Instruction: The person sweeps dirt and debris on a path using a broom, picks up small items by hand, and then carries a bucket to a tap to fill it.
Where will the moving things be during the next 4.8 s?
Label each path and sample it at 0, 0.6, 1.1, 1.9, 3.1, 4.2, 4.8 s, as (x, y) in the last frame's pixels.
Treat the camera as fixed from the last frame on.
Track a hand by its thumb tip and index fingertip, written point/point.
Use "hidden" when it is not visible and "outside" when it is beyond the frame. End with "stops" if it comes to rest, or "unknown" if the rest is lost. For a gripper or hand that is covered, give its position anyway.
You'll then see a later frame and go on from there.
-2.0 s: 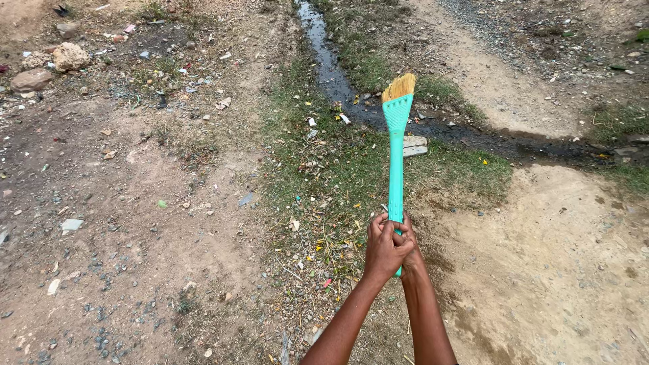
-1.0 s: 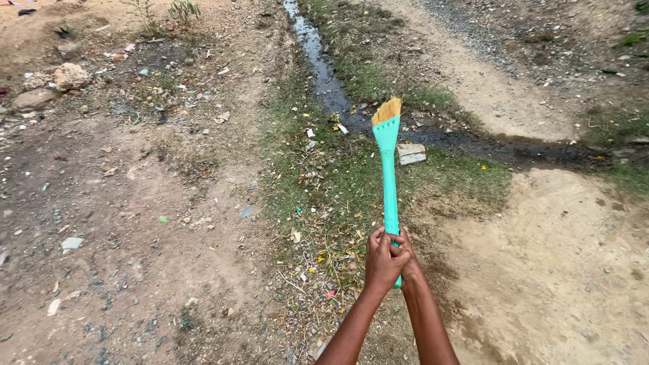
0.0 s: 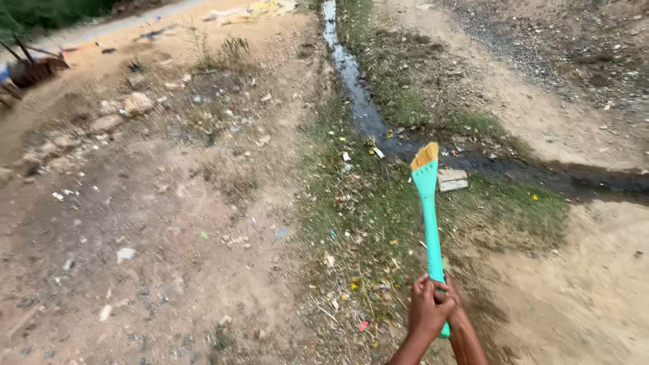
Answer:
turquoise hand broom: (431, 231) (448, 269) (363, 275) (412, 247) (395, 271) (367, 285) (356, 280)
left hand: (445, 292)/(436, 283) (385, 288)/(383, 283) (367, 284)/(368, 278) (355, 271)/(356, 269) (341, 281)/(343, 278) (313, 286)/(315, 283) (302, 296)/(303, 294)
right hand: (430, 259)/(423, 252) (434, 304)/(453, 292) (369, 314)/(382, 301) (422, 291)/(437, 275) (390, 336)/(406, 315) (367, 330)/(382, 316) (375, 308)/(379, 294)

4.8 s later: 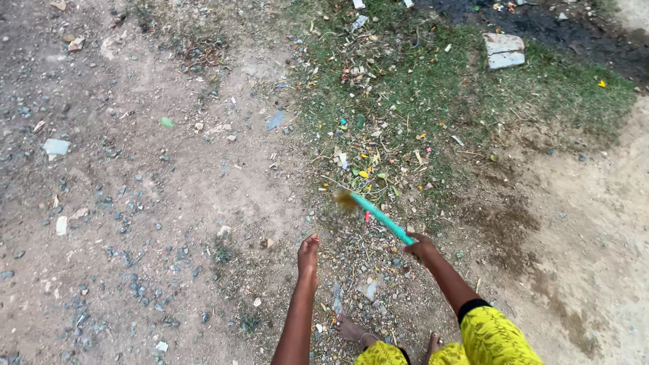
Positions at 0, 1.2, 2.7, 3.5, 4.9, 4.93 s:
turquoise hand broom: (377, 216) (378, 243) (395, 175) (483, 155) (416, 162) (417, 162)
left hand: (318, 240)/(318, 235) (348, 216)/(348, 211) (345, 208)/(342, 205) (349, 214)/(348, 211) (405, 188)/(401, 185) (407, 186)/(403, 183)
right hand: (401, 248)/(402, 229) (404, 259)/(405, 243) (414, 208)/(414, 199) (479, 228)/(487, 202) (472, 211)/(457, 191) (472, 210)/(457, 191)

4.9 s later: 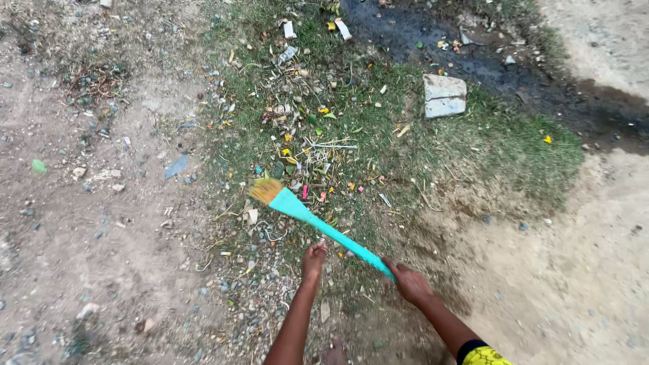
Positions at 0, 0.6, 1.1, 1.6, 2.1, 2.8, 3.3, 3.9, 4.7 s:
turquoise hand broom: (323, 227) (337, 228) (348, 244) stops
small pink and white packet with thread: (361, 189) (361, 189) (360, 191) (358, 194) (379, 195) (376, 184) (348, 193) (371, 199) (366, 196)
left hand: (326, 245)/(324, 240) (348, 204)/(347, 204) (353, 198)/(349, 198) (357, 193)/(357, 194) (351, 193)/(349, 190) (343, 189)/(343, 185) (344, 188)/(345, 183) (357, 185)/(359, 180) (365, 192)/(366, 188)
right hand: (398, 277)/(381, 253) (408, 254)/(400, 245) (394, 235)/(393, 226) (368, 206)/(366, 187) (389, 189)/(383, 193) (399, 182)/(398, 184) (388, 188)/(386, 185) (372, 202)/(367, 198) (369, 204)/(366, 196)

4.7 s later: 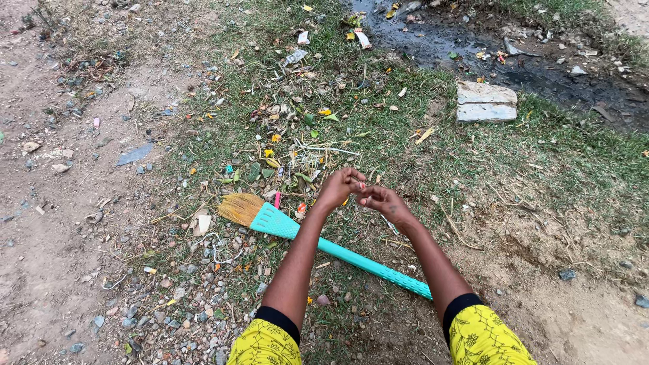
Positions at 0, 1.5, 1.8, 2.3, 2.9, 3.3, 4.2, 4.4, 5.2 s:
turquoise hand broom: (324, 245) (324, 245) (324, 245) (305, 240) (331, 224) (328, 225) (153, 167) outside hidden
small pink and white packet with thread: (360, 190) (368, 179) (374, 189) (363, 176) (340, 158) (267, 176) outside outside hidden
left hand: (359, 184)/(361, 179) (362, 176)/(365, 177) (368, 189)/(371, 188) (364, 179)/(363, 181) (342, 163)/(341, 166) (271, 179)/(271, 183) outside outside unknown
right hand: (363, 200)/(361, 191) (386, 182)/(382, 178) (382, 185)/(379, 181) (359, 269)/(359, 248) (370, 264)/(374, 246) (334, 262)/(347, 251) (217, 215)/(220, 227) (116, 327)/(132, 330) unknown

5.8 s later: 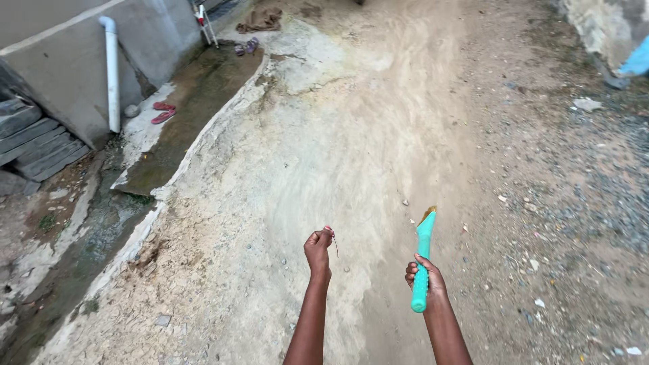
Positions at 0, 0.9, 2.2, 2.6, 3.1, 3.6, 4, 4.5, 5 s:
turquoise hand broom: (423, 259) (377, 148) (334, 9) outside outside outside outside outside outside
small pink and white packet with thread: (329, 231) (309, 161) (275, 57) (267, 32) (257, 20) (258, 4) outside outside outside
left hand: (326, 229)/(331, 236) (312, 160)/(309, 155) (276, 56)/(277, 57) (269, 28)/(269, 28) (258, 17)/(257, 17) (258, 1)/(257, 2) outside outside outside
right hand: (416, 253)/(417, 260) (376, 167)/(378, 173) (337, 42)/(337, 47) (328, 28)/(329, 32) (298, 17)/(301, 20) outside (272, 3)/(277, 4) outside outside

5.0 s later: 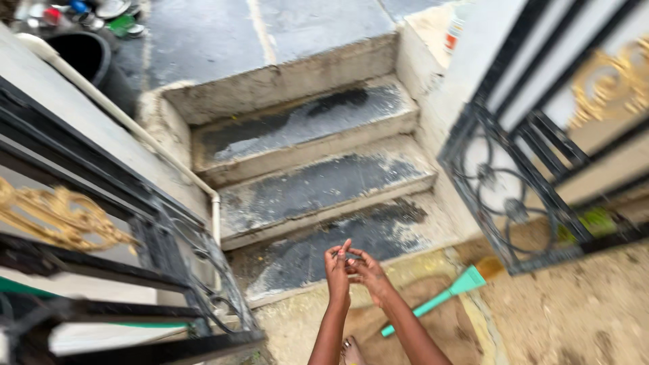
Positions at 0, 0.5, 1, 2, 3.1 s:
small pink and white packet with thread: (345, 254) (383, 238) (429, 235) (319, 221) hidden
small white bucket with orange label: (456, 28) (456, 28) (456, 28) (371, 220) outside
left hand: (341, 254)/(341, 253) (368, 236)/(368, 230) (426, 234)/(426, 230) (317, 227)/(317, 223) unknown
right hand: (350, 262)/(348, 252) (392, 241)/(390, 239) (437, 235)/(436, 232) (356, 237)/(363, 225) outside

